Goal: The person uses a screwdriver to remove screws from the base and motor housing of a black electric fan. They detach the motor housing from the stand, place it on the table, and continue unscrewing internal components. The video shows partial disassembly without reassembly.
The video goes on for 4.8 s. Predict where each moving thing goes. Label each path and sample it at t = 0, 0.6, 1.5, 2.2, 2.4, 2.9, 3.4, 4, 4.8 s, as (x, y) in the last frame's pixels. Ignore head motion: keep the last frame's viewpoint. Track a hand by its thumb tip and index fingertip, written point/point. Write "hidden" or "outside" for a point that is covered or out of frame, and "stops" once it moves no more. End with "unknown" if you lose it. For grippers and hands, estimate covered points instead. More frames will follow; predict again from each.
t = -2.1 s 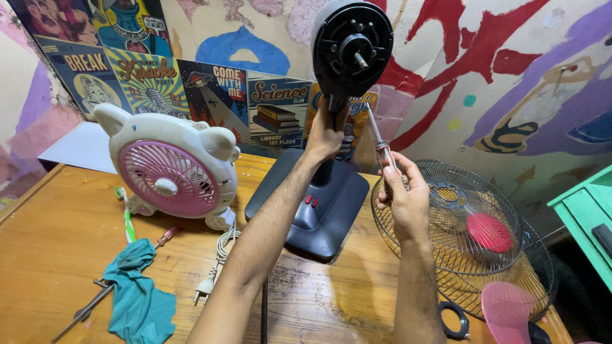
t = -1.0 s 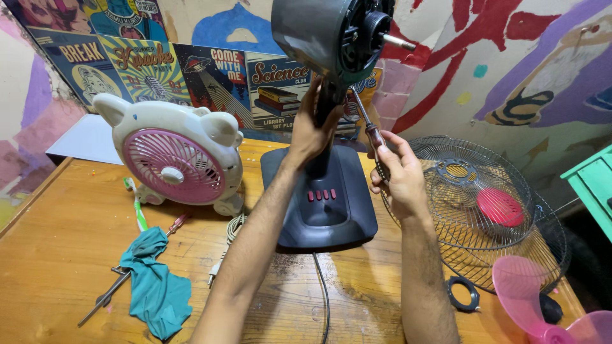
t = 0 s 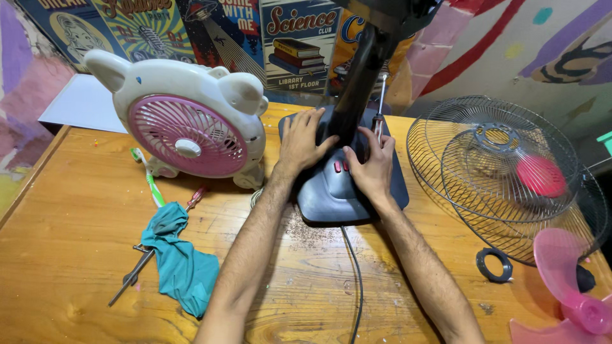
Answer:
black electric fan body: (348, 113) (334, 115) (303, 127) (303, 127) (303, 127) (303, 127) (325, 131) (351, 132) (351, 127)
screwdriver with stars-and-stripes handle: (379, 123) (368, 122) (283, 155) (275, 116) (268, 107) (263, 103) (303, 159) (377, 184) (411, 172)
white and pink cat-shaped fan: (191, 128) (191, 128) (191, 128) (180, 109) (175, 103) (172, 100) (161, 98) stops
coiled white power cord with plug: (256, 199) (256, 199) (256, 199) (256, 199) (256, 199) (256, 199) (252, 164) stops
left hand: (335, 141)/(321, 109) (325, 146)/(310, 121) (165, 136)/(100, 123) (160, 131)/(109, 111) (154, 128)/(105, 110) (153, 130)/(99, 113) (258, 172)/(249, 160) (313, 141)/(296, 120) (309, 136)/(285, 121)
right hand: (346, 151)/(362, 129) (333, 144)/(356, 125) (244, 181)/(264, 152) (242, 139)/(253, 122) (237, 132)/(245, 112) (235, 125)/(242, 102) (293, 191)/(292, 167) (352, 231)/(367, 184) (385, 218)/(401, 176)

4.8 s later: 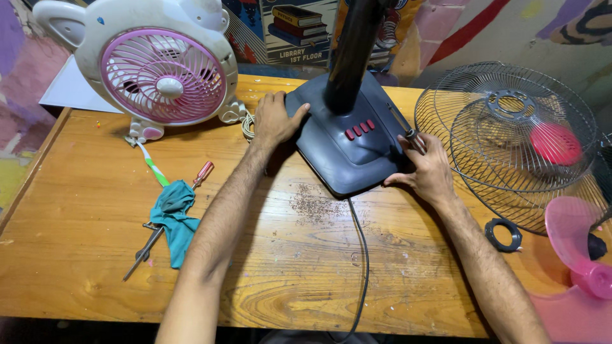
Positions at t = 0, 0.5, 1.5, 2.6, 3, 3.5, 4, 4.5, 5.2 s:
black electric fan body: (344, 86) (335, 85) (330, 101) (326, 98) (331, 63) (343, 38) stops
screwdriver with stars-and-stripes handle: (411, 136) (419, 125) (419, 126) (410, 128) (386, 86) (381, 56) (382, 37) (375, 39) (370, 26)
left hand: (306, 108)/(282, 95) (301, 119)/(273, 107) (306, 161)/(273, 127) (328, 163)/(298, 127) (355, 76)/(336, 52) (360, 40)/(344, 4) (348, 53)/(317, 8) (357, 62)/(316, 17) (351, 72)/(316, 17)
right hand: (386, 186)/(401, 141) (396, 170)/(407, 131) (401, 163)/(406, 135) (398, 159)/(394, 129) (378, 108)/(392, 74) (374, 80)/(385, 41) (384, 60)/(392, 43) (366, 54)/(390, 42) (362, 51)/(373, 21)

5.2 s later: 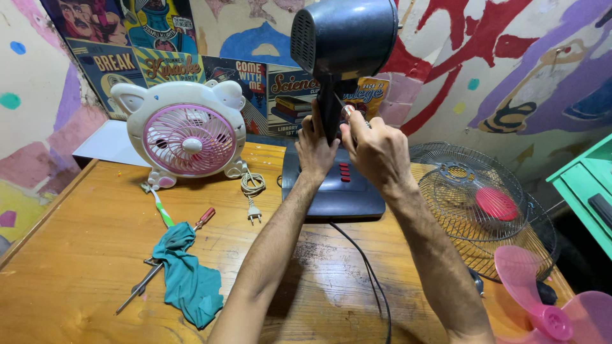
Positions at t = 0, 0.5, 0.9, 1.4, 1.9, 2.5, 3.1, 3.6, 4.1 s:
left hand: (337, 142)/(312, 104) (337, 143)/(312, 105) (341, 130)/(309, 98) (341, 135)/(312, 99) (340, 130)/(311, 96) (325, 84)/(301, 51) (325, 80)/(302, 53) (323, 91)/(298, 61) (342, 101)/(347, 120)
right hand: (343, 126)/(350, 109) (353, 130)/(352, 114) (341, 131)/(356, 124) (345, 129)/(356, 116) (343, 148)/(355, 115) (337, 125)/(355, 118) (335, 140)/(355, 117) (344, 131)/(344, 117) (346, 136)/(356, 120)

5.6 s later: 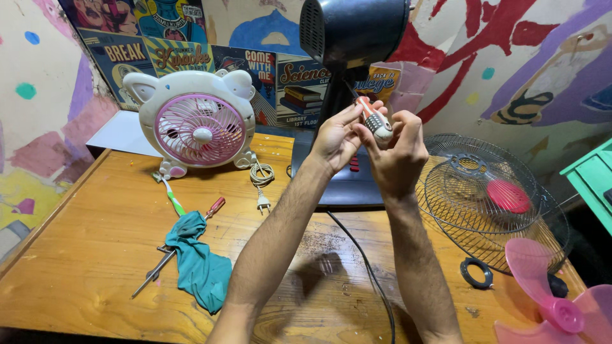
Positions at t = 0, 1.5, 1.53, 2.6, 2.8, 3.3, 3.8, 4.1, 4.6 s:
left hand: (355, 104)/(368, 101) (356, 98)/(366, 106) (356, 98)/(366, 106) (363, 104)/(369, 109) (362, 109)/(367, 107) (360, 119)/(376, 112) stops
right hand: (357, 126)/(394, 120) (359, 136)/(360, 123) (358, 137)/(358, 124) (367, 137)/(372, 124) (374, 140)/(370, 123) (365, 139)/(391, 127) (373, 142)/(378, 129) (376, 138)/(383, 129) (374, 144)/(378, 137)

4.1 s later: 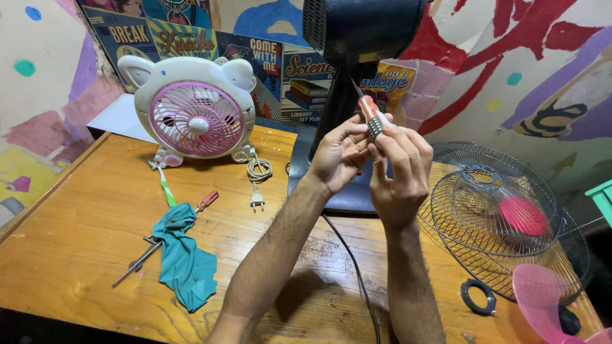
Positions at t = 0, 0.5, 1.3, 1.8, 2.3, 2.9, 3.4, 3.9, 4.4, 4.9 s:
left hand: (362, 122)/(379, 111) (363, 118)/(376, 112) (369, 114)/(380, 117) (358, 125)/(376, 113) (360, 115)/(372, 117) (352, 124)/(367, 123) (355, 124)/(369, 116) (354, 119)/(360, 117) (354, 120)/(370, 123) (354, 121)/(367, 113)
right hand: (373, 144)/(380, 135) (371, 150)/(374, 143) (367, 152)/(366, 145) (361, 150)/(385, 135) (366, 148)/(370, 133) (354, 156)/(356, 146) (374, 145)/(385, 132) (366, 153)/(359, 141) (364, 148)/(365, 145) (352, 151)/(356, 143)

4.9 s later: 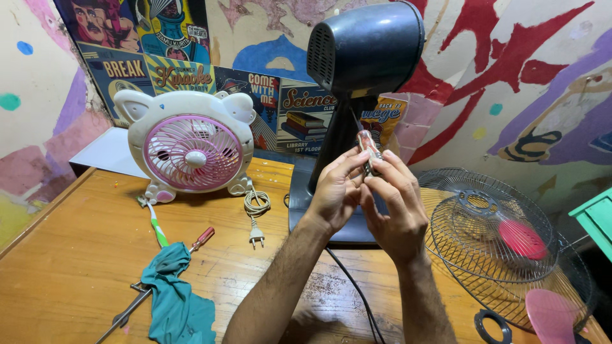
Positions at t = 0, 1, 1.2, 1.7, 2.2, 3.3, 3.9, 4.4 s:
screwdriver with stars-and-stripes handle: (366, 142) (366, 143) (368, 144) (363, 143) (368, 143) (366, 153) (298, 186) (254, 236)
left hand: (361, 154)/(372, 145) (362, 153)/(372, 145) (361, 154)/(376, 145) (359, 149)/(370, 147) (363, 155)/(374, 145) (356, 156)/(374, 159) (307, 192)/(303, 189) (263, 240)/(258, 247)
right hand: (364, 184)/(370, 176) (366, 188)/(372, 177) (367, 180)/(394, 167) (369, 181)/(372, 167) (371, 181)/(377, 169) (356, 190)/(372, 175) (304, 234)/(318, 194) (270, 271)/(266, 240)

